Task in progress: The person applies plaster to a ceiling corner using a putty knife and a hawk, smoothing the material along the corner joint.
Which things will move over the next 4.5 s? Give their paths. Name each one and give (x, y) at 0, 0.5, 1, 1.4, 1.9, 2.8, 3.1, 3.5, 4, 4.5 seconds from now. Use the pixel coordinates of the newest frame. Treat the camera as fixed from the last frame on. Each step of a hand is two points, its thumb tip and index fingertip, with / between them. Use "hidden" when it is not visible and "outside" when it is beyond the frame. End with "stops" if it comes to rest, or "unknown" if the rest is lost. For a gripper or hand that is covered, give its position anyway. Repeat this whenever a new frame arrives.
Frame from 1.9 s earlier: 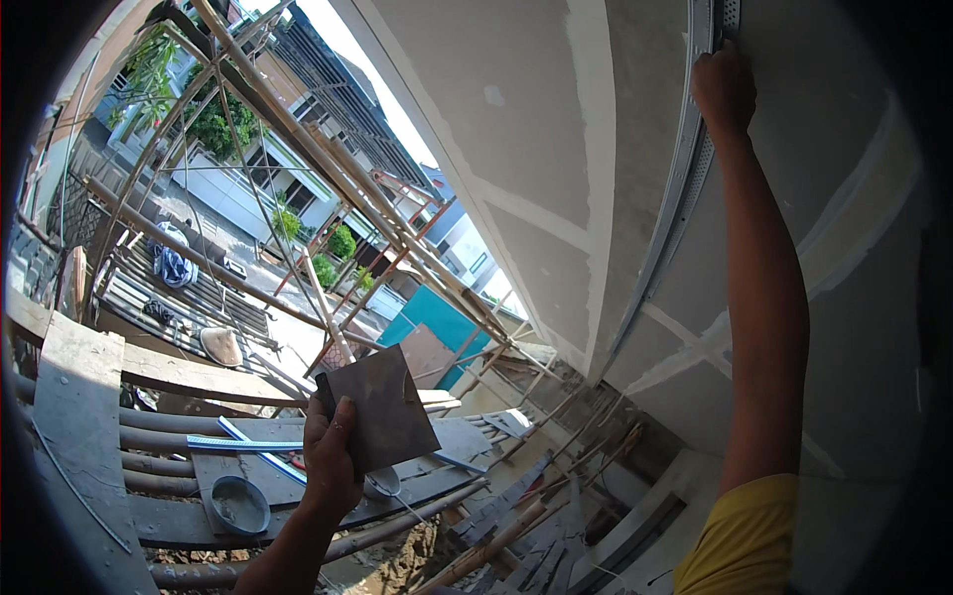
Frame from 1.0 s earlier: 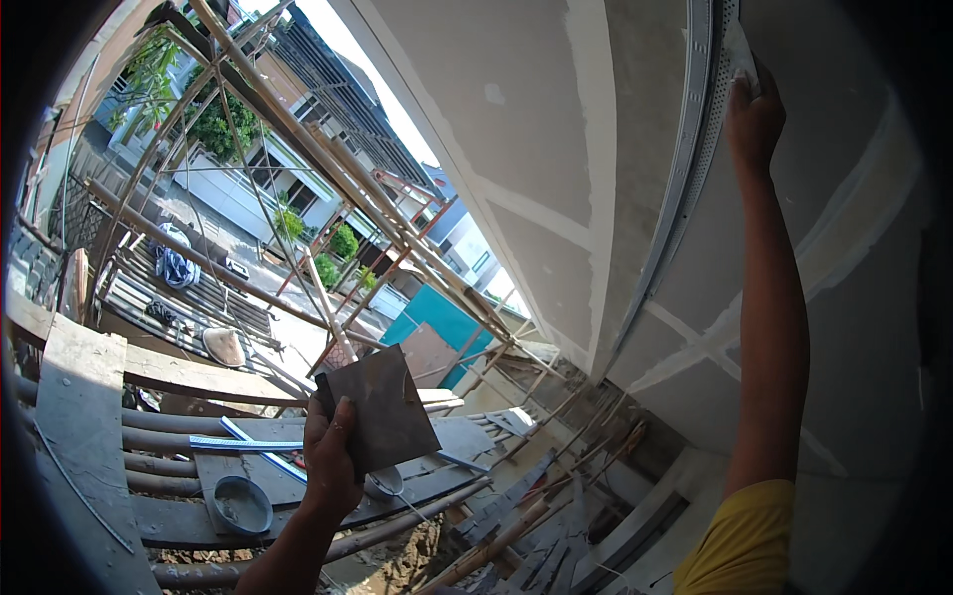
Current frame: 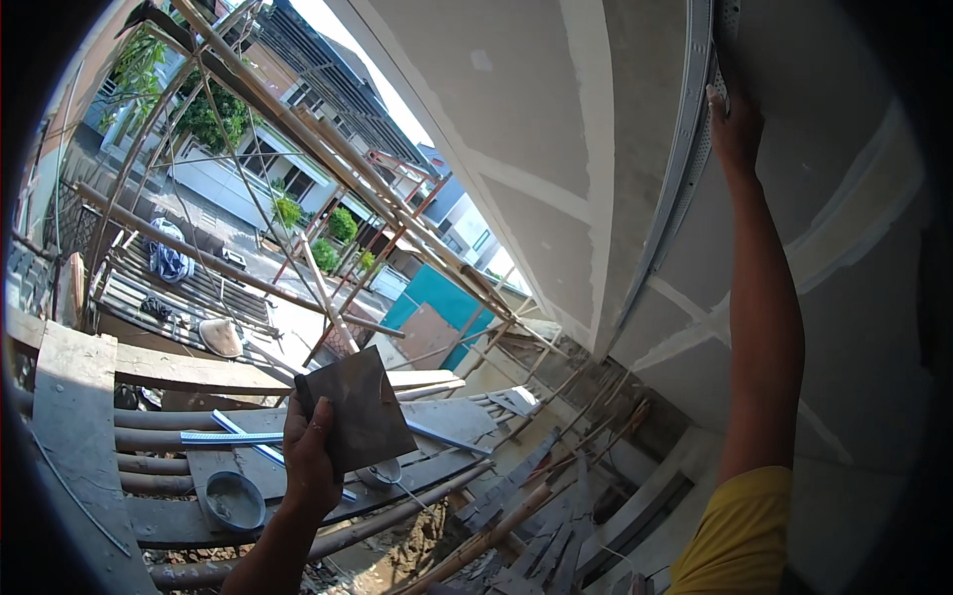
square metal hawk plate with black grip: (357, 411) (356, 410) (381, 429) (378, 411) (381, 424) (364, 418) (366, 419) (365, 419) (383, 424) (369, 412)
flat metal putty knife: (721, 80) (702, 141) (450, 415) (534, 274) (450, 400) (726, 111) (721, 97) (705, 81) (491, 263) (493, 341)
left hand: (325, 400)/(326, 382) (325, 399)/(327, 378) (367, 420)/(378, 405) (344, 408)/(346, 376) (356, 409)/(354, 389) (336, 407)/(328, 388) (340, 408)/(333, 390) (341, 408)/(333, 393) (352, 413)/(363, 392) (339, 404)/(333, 378)
right hand: (713, 86)/(725, 67) (696, 151)/(706, 131) (496, 410)/(472, 404) (549, 305)/(537, 278) (483, 425)/(454, 411) (722, 118)/(734, 127) (718, 108)/(722, 96) (692, 100)/(699, 93) (525, 316)/(511, 276) (507, 375)/(486, 354)

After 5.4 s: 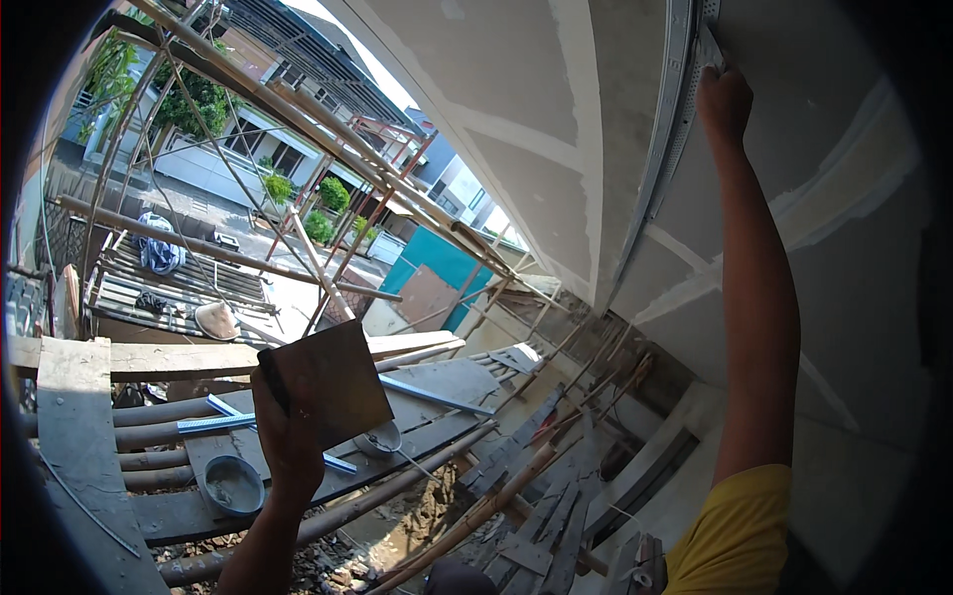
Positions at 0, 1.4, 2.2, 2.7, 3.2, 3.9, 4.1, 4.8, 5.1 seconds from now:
square metal hawk plate with black grip: (328, 388) (334, 392) (343, 390) (354, 395) (331, 389) (338, 391) (343, 392) (346, 396) (357, 400)
flat metal putty knife: (710, 52) (698, 31) (698, 65) (450, 317) (481, 371) (728, 7) (719, 4) (700, 16) outside
left hand: (299, 380)/(290, 360) (306, 384)/(295, 366) (311, 382)/(306, 361) (321, 380)/(328, 352) (299, 382)/(293, 358) (307, 386)/(296, 360) (313, 388)/(300, 359) (317, 390)/(306, 371) (327, 394)/(315, 372)
right hand: (713, 67)/(713, 52) (691, 45)/(697, 38) (694, 78)/(689, 49) (477, 354)/(447, 336) (494, 375)/(468, 370) (727, 20)/(734, 9) (718, 14)/(723, 7) (687, 27)/(701, 13) (694, 1)/outside

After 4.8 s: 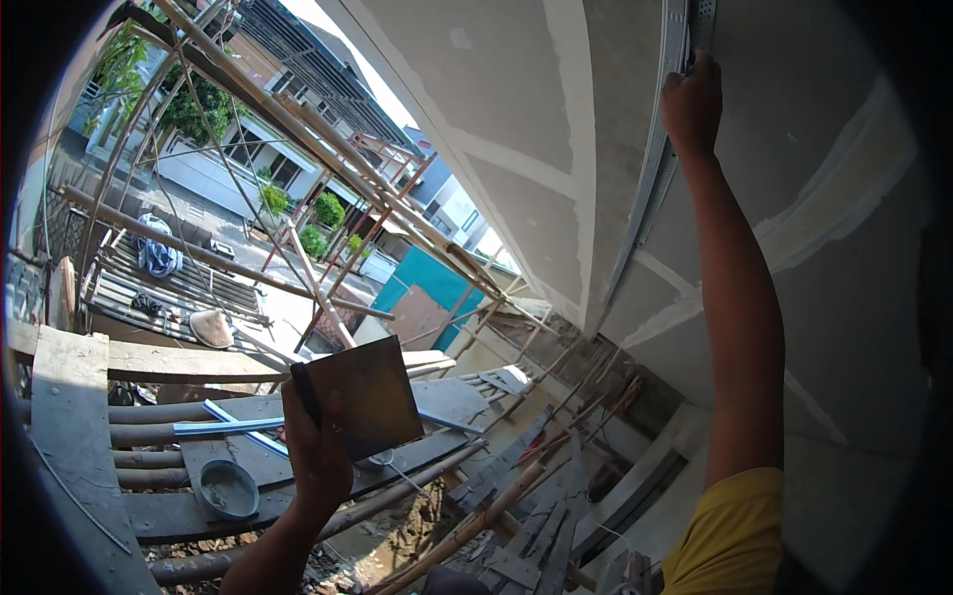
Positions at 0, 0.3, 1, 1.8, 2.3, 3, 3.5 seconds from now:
flat metal putty knife: (691, 57) (698, 30) (695, 21) outside outside outside (631, 105)
left hand: (333, 392)/(321, 375) (343, 396)/(330, 377) (329, 393)/(318, 374) (329, 393)/(319, 372) (329, 396)/(319, 373) (334, 394)/(324, 372) (320, 378)/(325, 357)
right hand: (678, 67)/(692, 53) (686, 42)/(699, 33) (681, 30)/(695, 15) outside outside outside (630, 138)/(631, 93)

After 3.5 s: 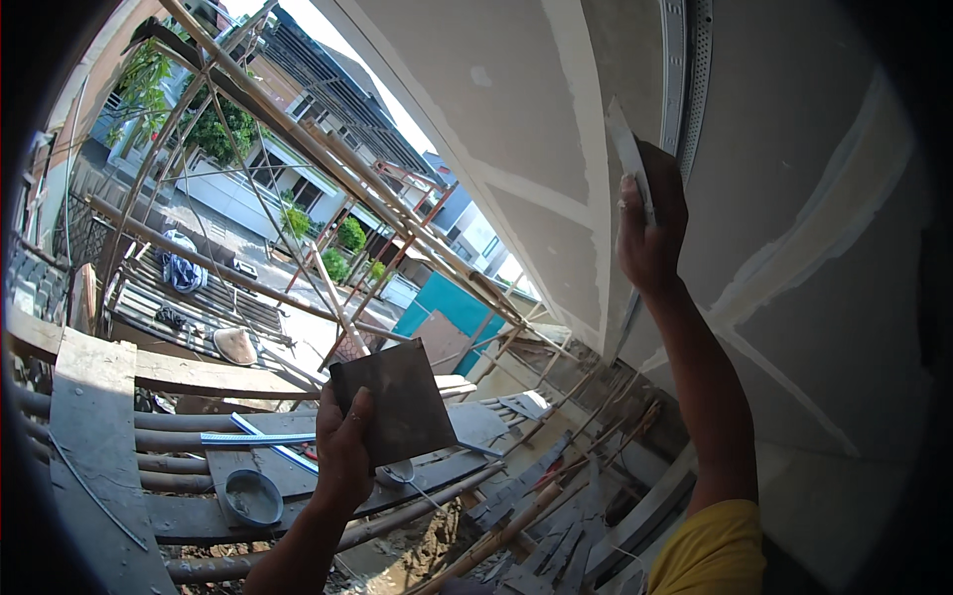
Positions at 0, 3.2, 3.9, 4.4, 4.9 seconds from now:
square metal hawk plate with black grip: (395, 405) hidden hidden (278, 483) (271, 474)
flat metal putty knife: (628, 156) outside (656, 153) (484, 327) (327, 455)
right hand: (628, 186)/(627, 146) (641, 11)/(635, 15) (672, 166)/(662, 163) (511, 310)/(499, 303) (341, 448)/(336, 447)

